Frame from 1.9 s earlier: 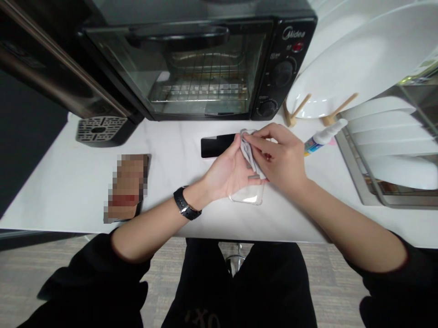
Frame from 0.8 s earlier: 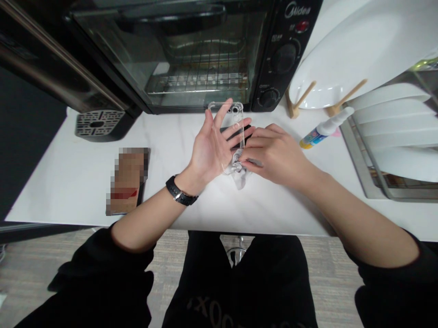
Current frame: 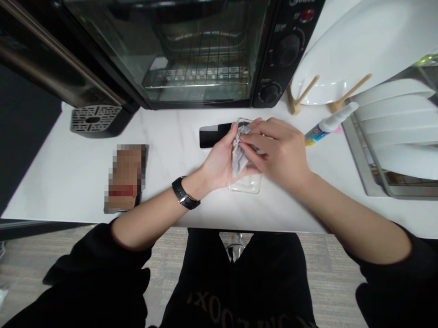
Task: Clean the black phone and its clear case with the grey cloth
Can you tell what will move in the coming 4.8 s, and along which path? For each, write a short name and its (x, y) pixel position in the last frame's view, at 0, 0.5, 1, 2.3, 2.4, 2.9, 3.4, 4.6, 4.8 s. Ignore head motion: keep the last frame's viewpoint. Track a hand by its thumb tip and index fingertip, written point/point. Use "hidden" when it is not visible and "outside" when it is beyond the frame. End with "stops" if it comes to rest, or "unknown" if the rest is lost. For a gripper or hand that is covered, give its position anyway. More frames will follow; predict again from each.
clear phone case: (246, 157) (234, 144) (229, 136) (222, 133) (221, 131) (247, 152) (243, 151) (248, 159) (239, 146)
grey cloth: (240, 151) (229, 172) (237, 161) (234, 163) (234, 158) (242, 140) (231, 164) (240, 151) (231, 166)
left hand: (237, 125)/(261, 120) (216, 111)/(237, 106) (212, 107)/(231, 102) (204, 104)/(224, 98) (201, 103)/(222, 96) (231, 120)/(254, 116) (230, 123)/(252, 115) (236, 127)/(262, 123) (223, 118)/(244, 108)
right hand: (241, 141)/(241, 148) (231, 173)/(234, 180) (243, 152)/(246, 161) (237, 160)/(239, 166) (239, 154)/(241, 160) (250, 134)/(251, 142) (231, 159)/(236, 164) (240, 144)/(241, 149) (231, 163)/(234, 167)

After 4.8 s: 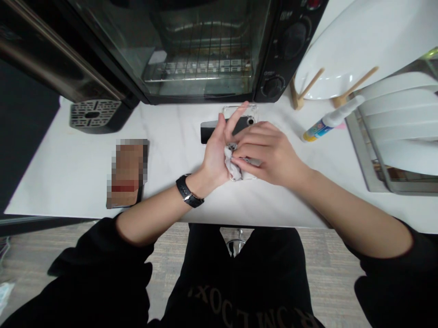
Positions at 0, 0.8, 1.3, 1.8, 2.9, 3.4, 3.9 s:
clear phone case: (240, 141) (232, 129) (250, 156) (241, 141) (241, 146) (241, 147) (242, 151)
grey cloth: (232, 161) (238, 149) (243, 147) (230, 172) (232, 160) (259, 118) (224, 173)
left hand: (224, 112)/(246, 103) (212, 98)/(238, 90) (240, 122)/(264, 128) (221, 110)/(248, 105) (242, 112)/(264, 111) (253, 120)/(259, 133) (255, 131)/(266, 122)
right hand: (232, 158)/(235, 163) (243, 139)/(246, 146) (244, 138)/(245, 143) (232, 172)/(237, 180) (241, 150)/(241, 154) (271, 114)/(263, 111) (231, 181)/(221, 181)

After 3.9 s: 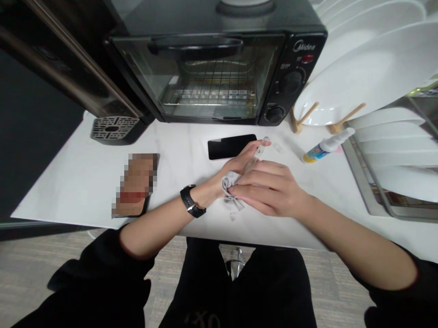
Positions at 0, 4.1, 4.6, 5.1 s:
grey cloth: (231, 190) (238, 187) (234, 189) (253, 160)
right hand: (237, 197)/(228, 197) (244, 191)/(236, 188) (239, 192)/(232, 189) (256, 158)/(249, 151)

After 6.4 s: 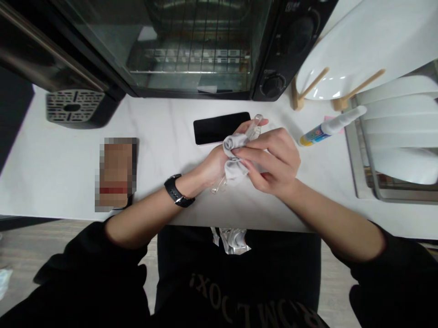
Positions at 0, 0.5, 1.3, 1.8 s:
grey cloth: (235, 157) (253, 141) (230, 175) (224, 183)
left hand: (250, 138)/(261, 124) (254, 132)/(255, 142) (248, 141)/(256, 133) (249, 136)/(255, 119)
right hand: (239, 166)/(230, 160) (256, 141)/(246, 135) (238, 177)/(228, 172) (230, 185)/(220, 184)

